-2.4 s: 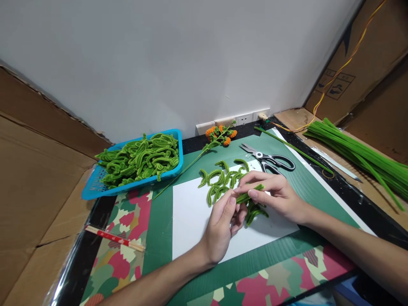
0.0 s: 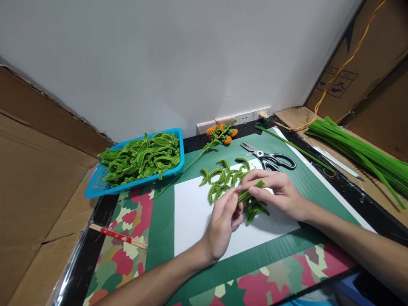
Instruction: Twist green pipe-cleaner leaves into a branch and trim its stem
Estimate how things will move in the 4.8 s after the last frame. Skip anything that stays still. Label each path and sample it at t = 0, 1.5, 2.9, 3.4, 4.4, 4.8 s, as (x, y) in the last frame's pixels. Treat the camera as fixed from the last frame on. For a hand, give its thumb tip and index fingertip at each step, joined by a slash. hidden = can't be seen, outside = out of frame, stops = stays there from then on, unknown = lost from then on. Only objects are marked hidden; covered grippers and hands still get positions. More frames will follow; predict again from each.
left hand: (238, 191)/(245, 202) (251, 199)/(248, 202) stops
right hand: (249, 192)/(243, 202) (253, 179)/(262, 194) (247, 191)/(258, 196) (247, 190)/(257, 197) (248, 189)/(257, 197) (254, 177)/(251, 178)

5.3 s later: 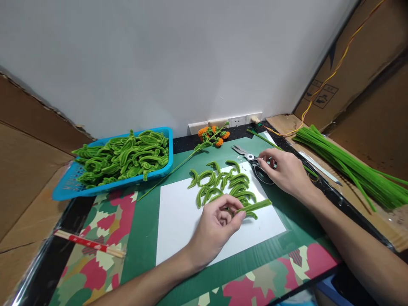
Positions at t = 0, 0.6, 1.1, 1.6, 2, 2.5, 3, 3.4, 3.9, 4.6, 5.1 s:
black and white scissors: (256, 161) (255, 160) (256, 157) (253, 150) (241, 180) (246, 174) (242, 181) (241, 184) stops
green pipe-cleaner leaf: (254, 207) (247, 212) (234, 212) (225, 213) (219, 199) (213, 204) (207, 207) (199, 206) (202, 207) (207, 207) (211, 210)
left hand: (247, 212)/(242, 211) (245, 207)/(240, 209) (239, 198)/(230, 202) (232, 193)/(230, 197) (219, 188)/(226, 195) (216, 190)/(216, 205) (208, 189)/(210, 206) (201, 192)/(202, 206) (201, 188)/(204, 202) (208, 185)/(216, 201) (211, 187)/(218, 208)
right hand: (259, 160)/(259, 162) (260, 169)/(261, 158) (265, 166)/(263, 149) (264, 161)/(259, 145) (250, 185)/(240, 170) (261, 174)/(243, 164) (259, 179)/(241, 171) (257, 181)/(241, 174) (256, 183)/(240, 176) stops

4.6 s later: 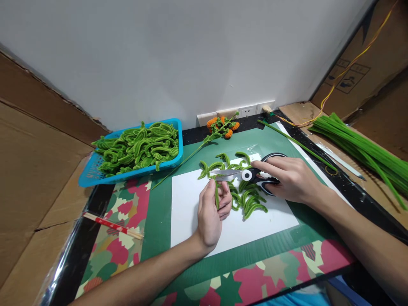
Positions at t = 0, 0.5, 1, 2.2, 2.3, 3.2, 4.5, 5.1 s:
black and white scissors: (251, 175) (250, 177) (251, 177) (247, 180) (247, 182) (247, 185) (247, 185) (270, 148)
green pipe-cleaner leaf: (217, 196) (221, 199) (225, 200) (229, 183) (229, 184) (229, 186) (228, 186) (232, 188)
left hand: (218, 174)/(226, 191) (221, 177)/(227, 197) (223, 179)/(229, 199) (237, 184)/(232, 208) (236, 183)/(232, 208) (235, 186)/(231, 214) (235, 187)/(231, 211) (242, 189)/(244, 200)
right hand: (269, 174)/(253, 166) (268, 176)/(252, 168) (268, 177)/(253, 166) (261, 184)/(249, 171) (262, 184)/(249, 171) (263, 185)/(248, 176) (267, 183)/(250, 175) (280, 158)/(269, 148)

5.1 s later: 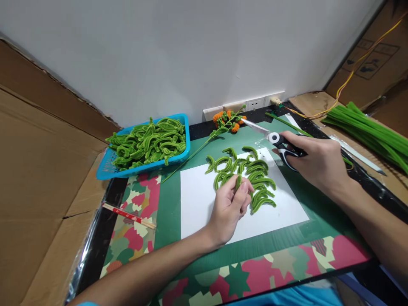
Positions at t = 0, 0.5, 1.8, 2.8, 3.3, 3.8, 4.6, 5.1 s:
black and white scissors: (279, 141) (280, 141) (264, 159) (264, 163) (264, 166) (266, 165) (265, 162) (265, 161)
green pipe-cleaner leaf: (238, 181) (243, 195) (218, 177) (214, 174) (214, 173) (213, 172) (210, 178) (219, 179)
left hand: (249, 182)/(251, 194) (246, 190)/(256, 194) (230, 172)/(229, 176) (223, 167)/(223, 169) (224, 168)/(221, 169) (222, 165)/(219, 169) (221, 164)/(220, 174) (221, 163)/(217, 174)
right hand: (288, 151)/(277, 140) (289, 149)/(283, 134) (281, 162)/(267, 152) (280, 163)/(268, 157) (280, 171)/(266, 159) (282, 169)/(270, 159) (284, 163)/(270, 155) (283, 162)/(271, 152)

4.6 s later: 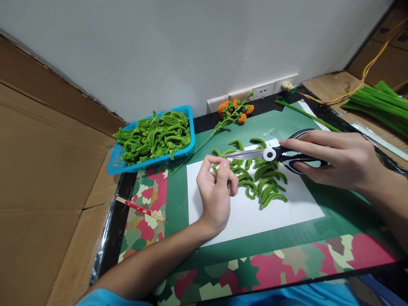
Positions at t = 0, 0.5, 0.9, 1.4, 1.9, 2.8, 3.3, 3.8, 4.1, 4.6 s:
black and white scissors: (275, 154) (275, 153) (275, 153) (278, 157) (290, 157) hidden hidden (284, 158) (281, 159) (282, 161)
green pipe-cleaner leaf: (215, 172) (225, 173) (229, 180) (227, 174) (223, 163) (226, 167) (221, 171) (222, 178) (222, 178) (222, 157)
left hand: (227, 158)/(225, 168) (227, 156)/(223, 167) (229, 156)/(222, 165) (229, 159)/(222, 165) (221, 164)/(220, 162) (226, 169)/(224, 164) (223, 159)/(215, 172) (224, 160)/(218, 174) (223, 159)/(217, 171) (227, 155)/(221, 164)
right hand: (296, 154)/(281, 147) (295, 154)/(282, 143) (296, 154)/(280, 143) (297, 160)/(284, 144) (305, 158)/(298, 140) unknown

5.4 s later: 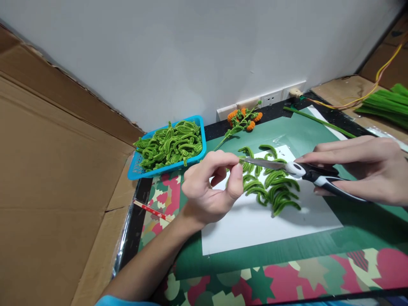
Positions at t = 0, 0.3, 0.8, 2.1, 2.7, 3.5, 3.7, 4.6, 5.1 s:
black and white scissors: (302, 172) (297, 164) (297, 159) (297, 161) (296, 166) (302, 131) (303, 132) (299, 135) (299, 139)
green pipe-cleaner leaf: (242, 162) (239, 159) (239, 157) (239, 159) (238, 158) (232, 173) (238, 182) (226, 182) (226, 182)
left hand: (243, 167)/(242, 166) (241, 162)/(239, 164) (245, 161)/(240, 164) (240, 159)/(238, 163) (239, 161)/(240, 163) (250, 151)/(246, 154) (260, 156)/(259, 157) (218, 138)/(220, 133) (248, 151)/(245, 151)
right hand: (314, 181)/(297, 164) (313, 169)/(297, 154) (312, 165)/(299, 150) (313, 165)/(297, 150) (312, 175)/(293, 157) (312, 143)/(303, 129) (314, 140)/(308, 127) (312, 142)/(302, 133) (313, 145)/(306, 137)

